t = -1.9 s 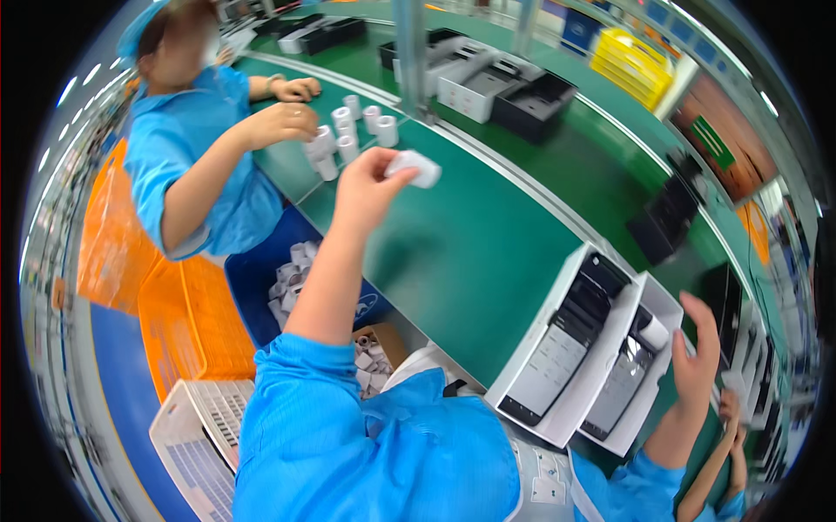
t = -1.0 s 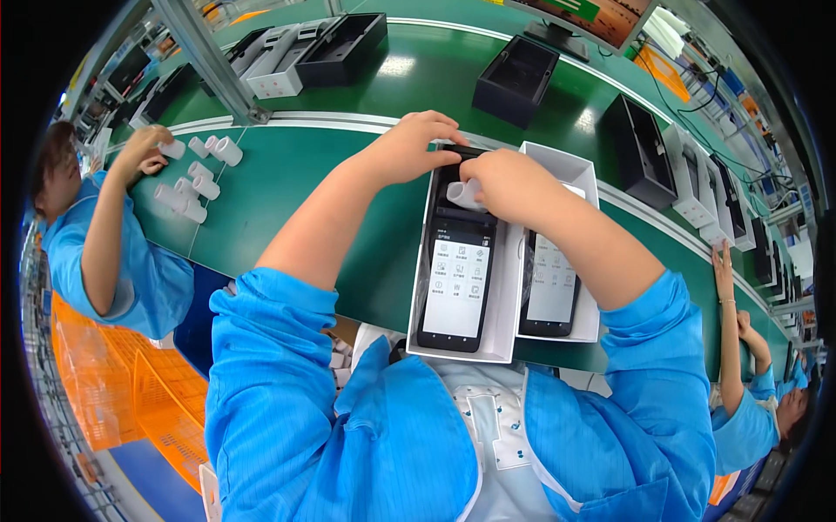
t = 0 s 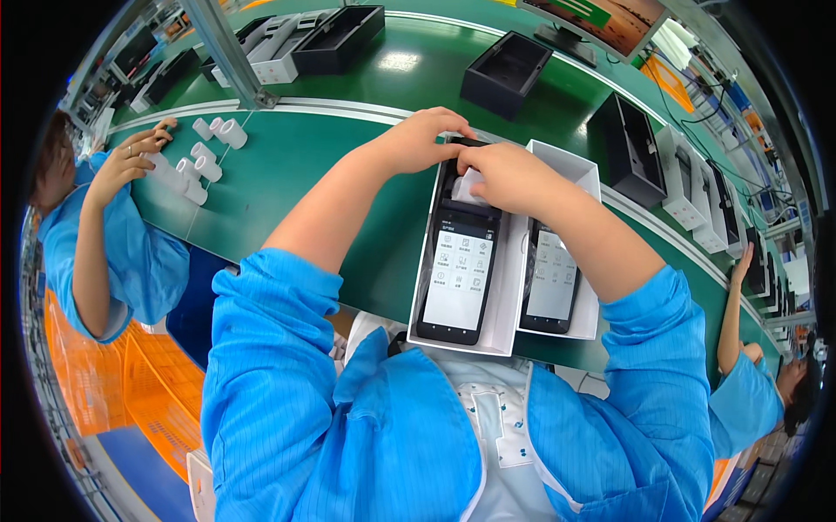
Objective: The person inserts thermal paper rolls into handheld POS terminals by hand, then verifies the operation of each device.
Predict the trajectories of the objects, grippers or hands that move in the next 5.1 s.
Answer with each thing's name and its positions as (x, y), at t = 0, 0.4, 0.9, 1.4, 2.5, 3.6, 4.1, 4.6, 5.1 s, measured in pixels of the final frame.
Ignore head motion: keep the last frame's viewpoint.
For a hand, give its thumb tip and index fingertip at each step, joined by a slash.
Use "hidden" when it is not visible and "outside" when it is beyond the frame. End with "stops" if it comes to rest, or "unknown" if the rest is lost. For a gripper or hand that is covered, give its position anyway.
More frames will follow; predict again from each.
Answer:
white box with black POS terminal: (465, 258) (465, 261) (468, 257) (472, 253) (474, 217) (496, 235) stops
white box with black POS terminal: (559, 254) (559, 254) (559, 254) (559, 254) (562, 236) (587, 250) stops
white thermal paper roll: (469, 189) (465, 191) (477, 199) (477, 199) (466, 156) (505, 176) stops
left hand: (461, 154)/(472, 141) (461, 156)/(474, 144) (438, 194)/(457, 189) (420, 212)/(442, 191) (425, 245)/(422, 185) (429, 278)/(463, 260) (487, 309)/(516, 274) (471, 304)/(496, 276) (473, 310)/(497, 282)
right hand: (475, 189)/(465, 172) (476, 190)/(476, 183) (521, 188)/(496, 169) (573, 230)/(549, 196) (594, 273)/(593, 211) (606, 298)/(604, 297) (608, 311)/(607, 313) unknown

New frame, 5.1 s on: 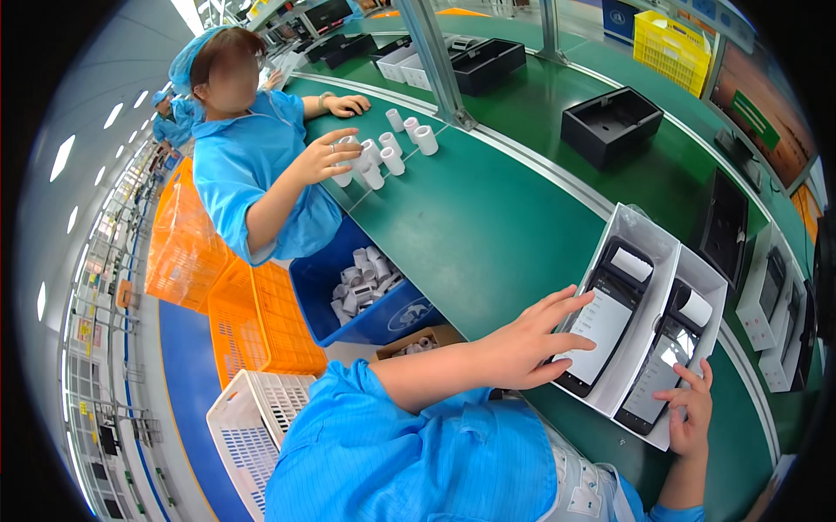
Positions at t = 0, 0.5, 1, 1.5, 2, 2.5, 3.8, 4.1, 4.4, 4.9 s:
left hand: (562, 362)/(590, 347) (328, 179)/(343, 158) (471, 423)/(491, 428) (263, 332)/(265, 314) (559, 283)/(590, 278) (565, 282)/(588, 283) (548, 393)/(572, 344) (531, 394)/(565, 324) (543, 391)/(569, 329) (545, 401)/(558, 347)
right hand: (673, 407)/(676, 410) (672, 406)/(673, 409) (673, 411)/(674, 411) (675, 406)/(675, 408) (669, 413)/(661, 410) (673, 393)/(674, 389) (667, 430)/(667, 410) (688, 434)/(718, 388) (687, 427)/(711, 383) (680, 435)/(714, 391)

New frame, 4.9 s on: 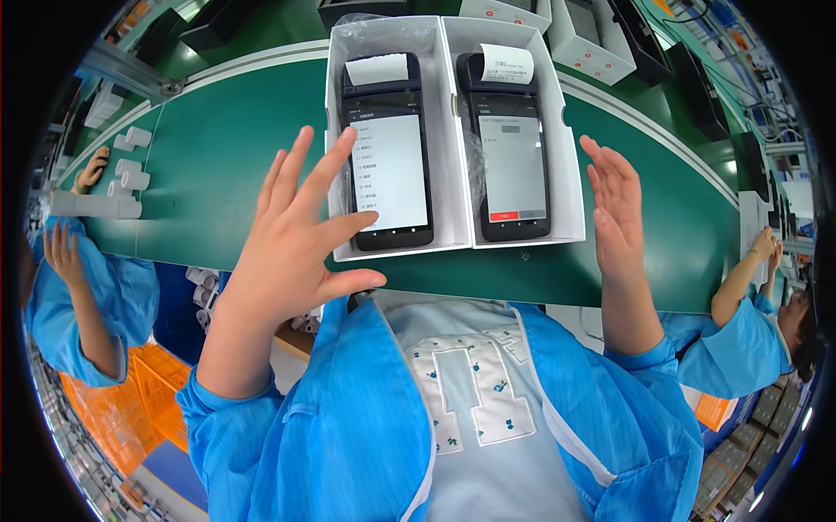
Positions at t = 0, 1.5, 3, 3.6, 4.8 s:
white box with black POS terminal: (395, 141) (158, 38) (213, 1) stops
white box with black POS terminal: (509, 137) outside outside stops
white box with black POS terminal: (507, 9) (507, 9) outside (494, 87) (491, 175)
white box with black POS terminal: (590, 34) (590, 34) (564, 3) (599, 114) (600, 178)
left hand: (387, 282)/(361, 215) (120, 113)/(127, 78) (498, 32)/(498, 29) (521, 236)/(529, 220) (483, 126)/(504, 107)
right hand: (592, 213)/(602, 145) (303, 9)/outside (565, 66)/(573, 56) (607, 241)/(614, 234) (563, 131)/(554, 123)

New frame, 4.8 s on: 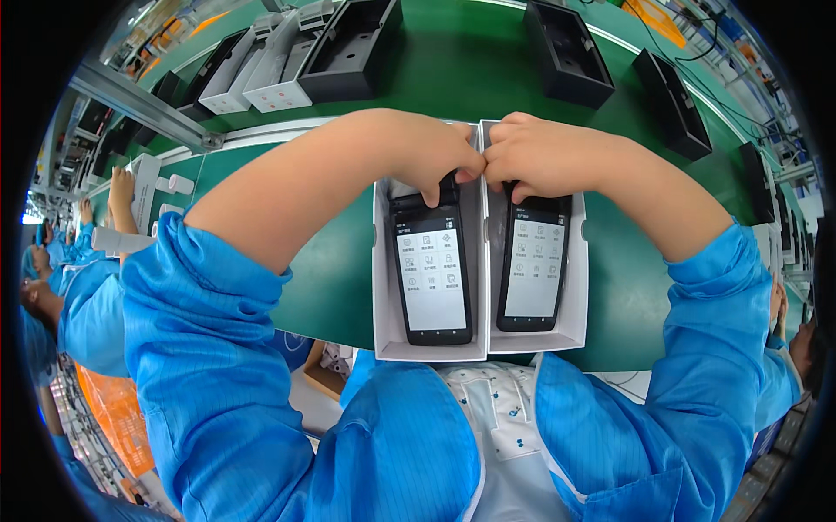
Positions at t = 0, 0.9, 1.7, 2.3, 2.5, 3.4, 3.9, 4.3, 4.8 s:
white box with black POS terminal: (536, 245) (519, 254) (519, 254) (519, 254) (519, 254) (519, 254) (519, 254) (536, 262) (536, 249)
white thermal paper roll: hidden (93, 240) (99, 238) (434, 163) (465, 175) (534, 176) (547, 179) (540, 190) (545, 190)
left hand: (433, 202)/(455, 181) (389, 129)/(372, 65) (106, 233)/(89, 247) (457, 193)/(449, 153) (457, 178)/(457, 138) (432, 146)/(427, 107) outside (539, 166)/(544, 156) (515, 187)/(532, 186)
right hand: (514, 197)/(506, 190) (537, 164)/(543, 98) (610, 142)/(614, 123) (448, 198)/(430, 136) (480, 191)/(459, 154) (555, 187)/(547, 160) (562, 185)/(556, 165) (553, 203)/(547, 186) (566, 205)/(558, 179)

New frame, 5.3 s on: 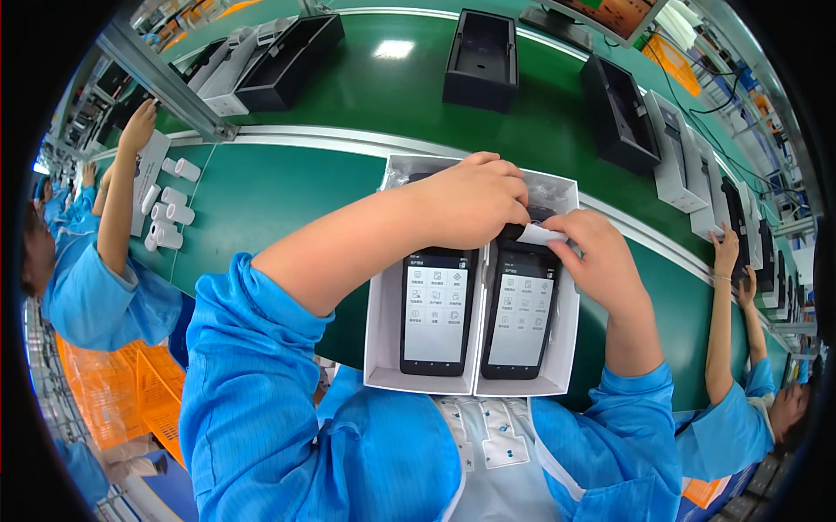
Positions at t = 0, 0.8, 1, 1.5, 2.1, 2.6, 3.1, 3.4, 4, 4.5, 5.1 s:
white thermal paper roll: hidden hidden hidden (160, 215) (239, 140) (491, 167) (517, 196) (507, 226) (433, 221) (440, 232) (441, 223)
left hand: (497, 218)/(519, 222) (479, 223)/(507, 232) (411, 173)/(443, 141) (191, 223)/(175, 207) (246, 159)/(224, 155) (423, 194)/(433, 143) (453, 235)/(484, 219) (452, 242)/(482, 208) (441, 182)/(441, 164) (414, 209)/(437, 194) (389, 222)/(424, 182)
right hand: (554, 245)/(553, 227) (575, 250)/(552, 213) (591, 233)/(585, 190) (615, 204)/(614, 185) (533, 192)/(534, 122) (502, 191)/(502, 156) (529, 217)/(532, 183) (520, 244)/(524, 210) (459, 225)/(456, 210) (465, 239)/(458, 216) (463, 238)/(446, 205)

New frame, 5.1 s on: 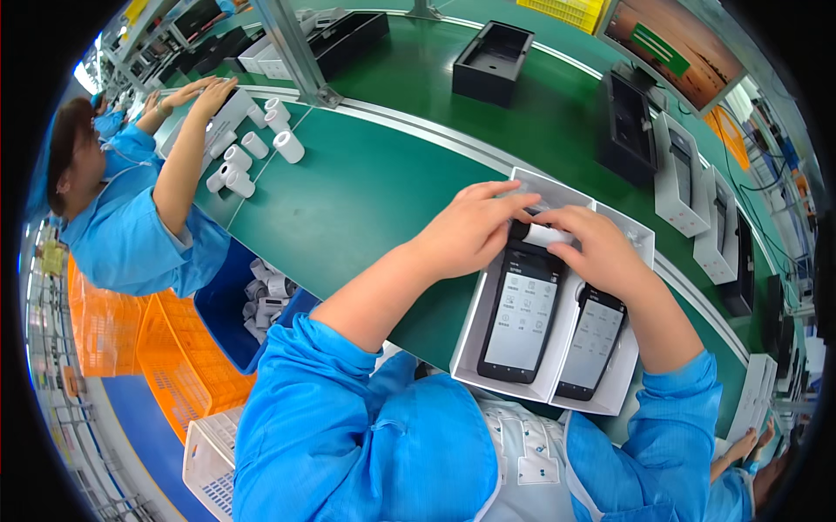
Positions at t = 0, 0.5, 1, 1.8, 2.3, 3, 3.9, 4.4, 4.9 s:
white box with black POS terminal: (517, 294) (525, 301) (532, 296) (532, 296) (542, 293) (558, 294) (558, 294) (558, 294) (428, 112)
white box with black POS terminal: (601, 324) (601, 324) (601, 324) (601, 324) (607, 318) (624, 321) (624, 321) (624, 321) (540, 133)
white thermal paper roll: (618, 267) (618, 267) (618, 267) (618, 267) (628, 272) (647, 275) (647, 275) (647, 275) (542, 67)
white thermal paper roll: (545, 236) (550, 241) (557, 245) (557, 245) (560, 239) (586, 240) (586, 240) (586, 240) (433, 45)
left hand: (495, 225)/(536, 199) (496, 231)/(538, 206) (499, 240)/(541, 220) (492, 313)/(511, 288) (494, 320)/(505, 239) (527, 232)/(550, 209) (517, 378)/(511, 344) (508, 358)/(503, 276) (371, 210)/(363, 139)
right hand: (555, 253)/(546, 222) (554, 249)/(553, 232) (597, 269)/(576, 214) (627, 331)/(608, 326) (629, 347)/(652, 285) (650, 335)/(649, 321) (625, 381)/(610, 379) (640, 379)/(666, 329) (578, 221)/(573, 144)

